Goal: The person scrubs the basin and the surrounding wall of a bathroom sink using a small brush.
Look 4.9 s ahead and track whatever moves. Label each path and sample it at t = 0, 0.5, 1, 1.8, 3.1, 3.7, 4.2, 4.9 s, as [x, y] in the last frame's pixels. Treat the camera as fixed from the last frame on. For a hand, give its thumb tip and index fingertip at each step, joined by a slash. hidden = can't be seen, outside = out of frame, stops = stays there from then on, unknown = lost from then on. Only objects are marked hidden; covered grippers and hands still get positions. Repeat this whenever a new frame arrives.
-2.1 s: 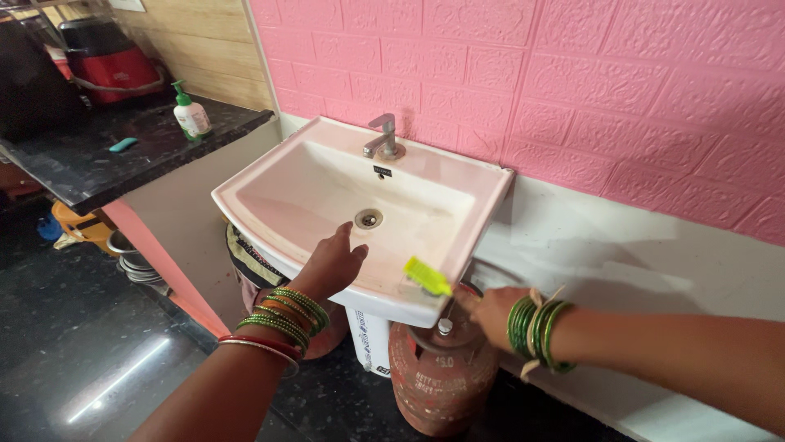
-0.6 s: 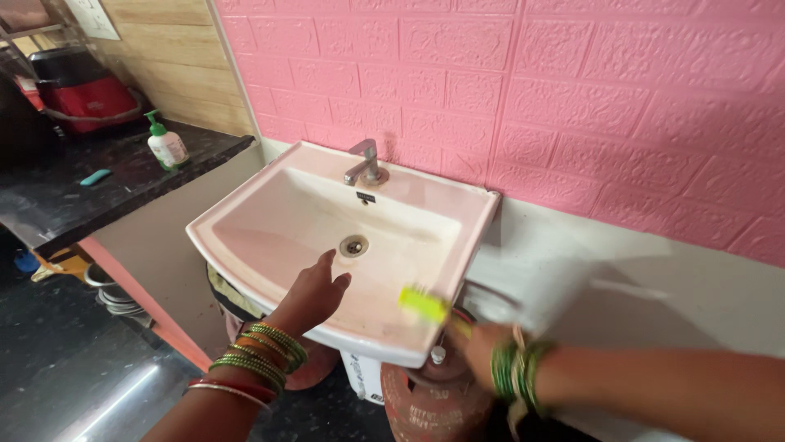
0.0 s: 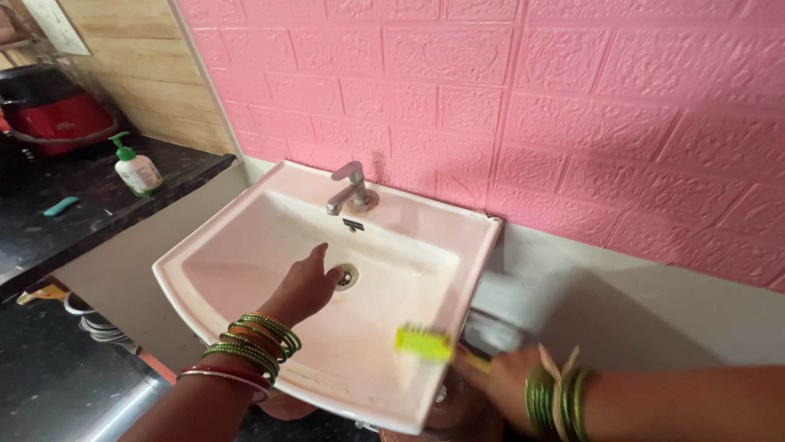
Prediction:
neon yellow scrub brush: [454, 355] [476, 304] [492, 282] [490, 267] [400, 227] [354, 291] [382, 293] [368, 288]
left hand: [338, 269]/[321, 246] [365, 249]/[351, 228] [377, 243]/[360, 222] [392, 235]/[377, 211] [349, 247]/[335, 227] [288, 253]/[277, 234] [279, 256]/[274, 237] [320, 223]/[313, 205]
right hand: [502, 397]/[455, 363] [514, 356]/[476, 311] [542, 311]/[499, 282] [533, 288]/[492, 262] [425, 250]/[400, 226] [363, 315]/[366, 288] [390, 309]/[390, 299] [377, 300]/[387, 295]

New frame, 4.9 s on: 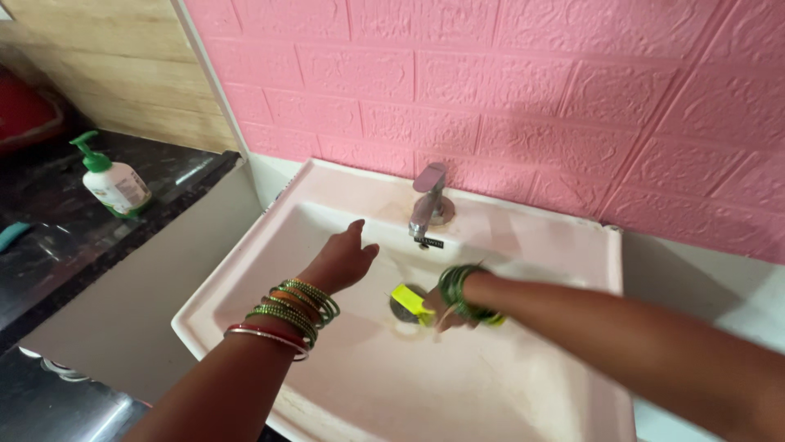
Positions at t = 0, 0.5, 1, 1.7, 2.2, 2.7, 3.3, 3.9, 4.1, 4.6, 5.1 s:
neon yellow scrub brush: [427, 314] [434, 302] [463, 291] [471, 318] [473, 319] [444, 309] [478, 302] [441, 300] [448, 306] [468, 292] [467, 290]
left hand: [374, 245]/[357, 220] [368, 250]/[353, 225] [370, 264]/[354, 240] [362, 275]/[347, 251] [369, 284]/[354, 258] [385, 297]/[369, 269] [378, 297]/[363, 270] [375, 280]/[356, 256] [376, 275]/[358, 252] [374, 275]/[354, 251] [371, 270]/[353, 246]
right hand: [443, 331]/[447, 320] [465, 309]/[448, 299] [433, 309]/[427, 277] [438, 326]/[424, 294] [436, 325]/[428, 293] [407, 304]/[415, 271] [428, 295]/[429, 260] [414, 299]/[410, 264] [422, 317]/[406, 287] [434, 300]/[405, 271] [421, 308]/[407, 276]

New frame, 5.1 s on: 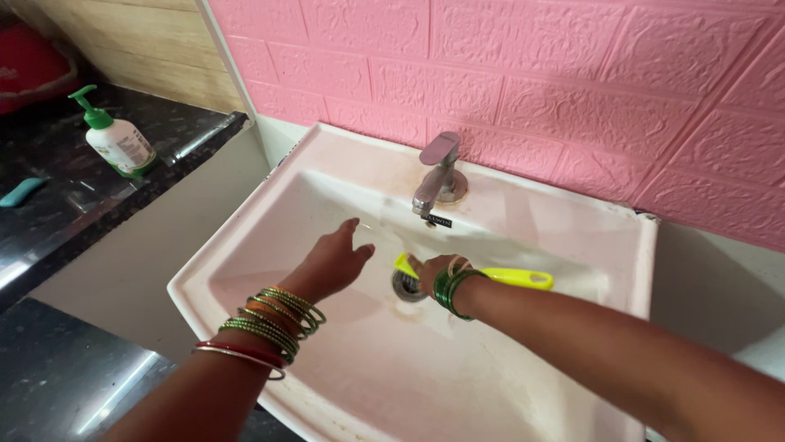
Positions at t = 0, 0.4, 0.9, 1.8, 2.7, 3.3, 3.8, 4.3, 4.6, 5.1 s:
neon yellow scrub brush: [473, 274] [470, 261] [464, 268] [464, 275] [471, 294] [483, 301] [465, 275] [429, 291] [463, 277] [484, 295]
left hand: [369, 246]/[352, 219] [362, 248]/[345, 222] [373, 245]/[356, 218] [380, 244]/[363, 216] [363, 255]/[347, 230] [369, 257]/[352, 231] [348, 255]/[332, 228] [352, 247]/[336, 220] [367, 249]/[350, 223] [383, 253]/[367, 224]
right hand: [423, 288]/[411, 254] [436, 294]/[425, 275] [423, 277]/[405, 254] [427, 289]/[403, 265] [430, 311]/[409, 282] [424, 317]/[412, 297] [441, 285]/[419, 247] [427, 299]/[422, 265] [413, 274]/[427, 274] [420, 296]/[429, 306]

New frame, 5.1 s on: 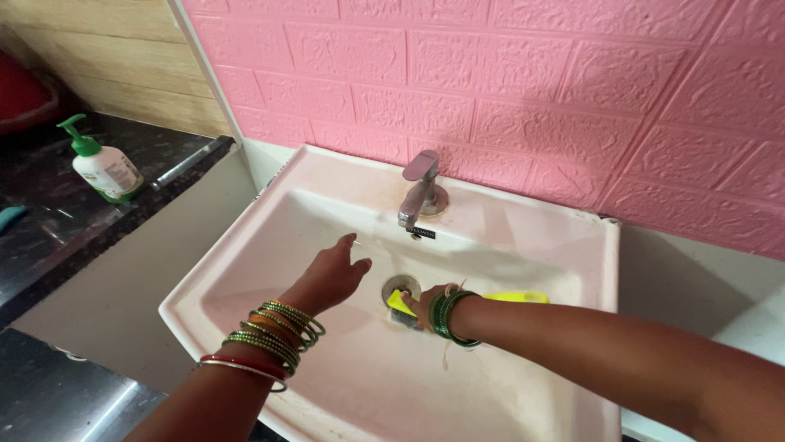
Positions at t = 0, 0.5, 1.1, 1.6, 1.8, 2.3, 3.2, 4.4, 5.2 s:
neon yellow scrub brush: [466, 300] [460, 279] [416, 293] [391, 297] [451, 278] [459, 294] [469, 292] [433, 284] [365, 321]
left hand: [367, 262]/[351, 236] [351, 269]/[333, 243] [338, 271]/[321, 247] [336, 270]/[319, 245] [338, 272]/[321, 246] [345, 269]/[329, 244] [356, 271]/[341, 246] [361, 277]/[345, 251] [339, 277]/[324, 252]
right hand: [405, 304]/[415, 314] [441, 321]/[406, 277] [398, 303]/[387, 272] [377, 290]/[366, 258] [403, 279]/[394, 250] [424, 302]/[394, 289] [422, 318]/[407, 290] [389, 287]/[379, 258] [356, 329]/[341, 309]

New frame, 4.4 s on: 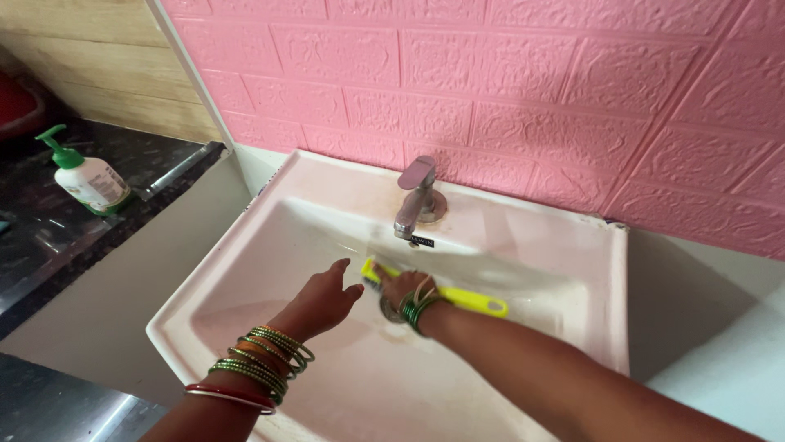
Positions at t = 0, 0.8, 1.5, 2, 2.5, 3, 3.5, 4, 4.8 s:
neon yellow scrub brush: [435, 291] [366, 331] [302, 345] [472, 418] [419, 385] [440, 406] [345, 339] [484, 348] [549, 382]
left hand: [359, 288]/[343, 260] [337, 287]/[321, 262] [252, 282]/[243, 258] [211, 300]/[215, 267] [260, 310]/[263, 274] [274, 294]/[271, 264] [281, 273]/[275, 248] [288, 264]/[281, 239] [288, 292]/[290, 257]
right hand: [389, 295]/[379, 264] [356, 339]/[341, 318] [274, 353]/[268, 321] [430, 420]/[419, 375] [341, 401]/[346, 355] [357, 432]/[346, 377] [271, 353]/[272, 318] [420, 366]/[398, 334] [458, 384]/[468, 340]

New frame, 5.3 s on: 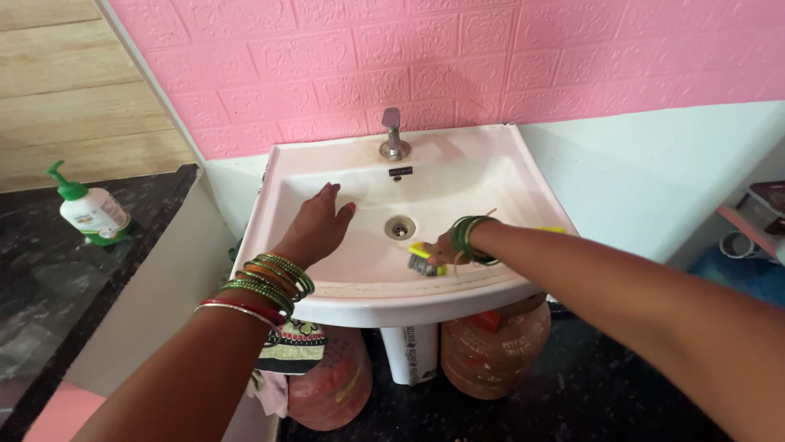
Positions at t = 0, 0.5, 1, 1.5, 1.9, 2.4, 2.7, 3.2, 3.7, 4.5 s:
neon yellow scrub brush: [485, 242] [445, 255] [532, 221] [476, 249] [472, 249] [452, 248] [381, 245] [382, 218] [356, 224] [343, 257]
left hand: [351, 205]/[337, 187] [358, 211]/[344, 194] [340, 210]/[327, 195] [338, 216]/[326, 200] [340, 220]/[327, 206] [345, 223]/[333, 213] [326, 223]/[314, 215] [319, 232]/[306, 223] [308, 222]/[295, 213] [265, 213]/[258, 204]
right hand: [429, 259]/[422, 243] [393, 277]/[390, 254] [430, 251]/[420, 229] [429, 262]/[418, 248] [427, 260]/[420, 240] [420, 257]/[404, 241] [362, 249]/[347, 230] [357, 223]/[330, 208] [339, 226]/[319, 206] [331, 268]/[302, 245]

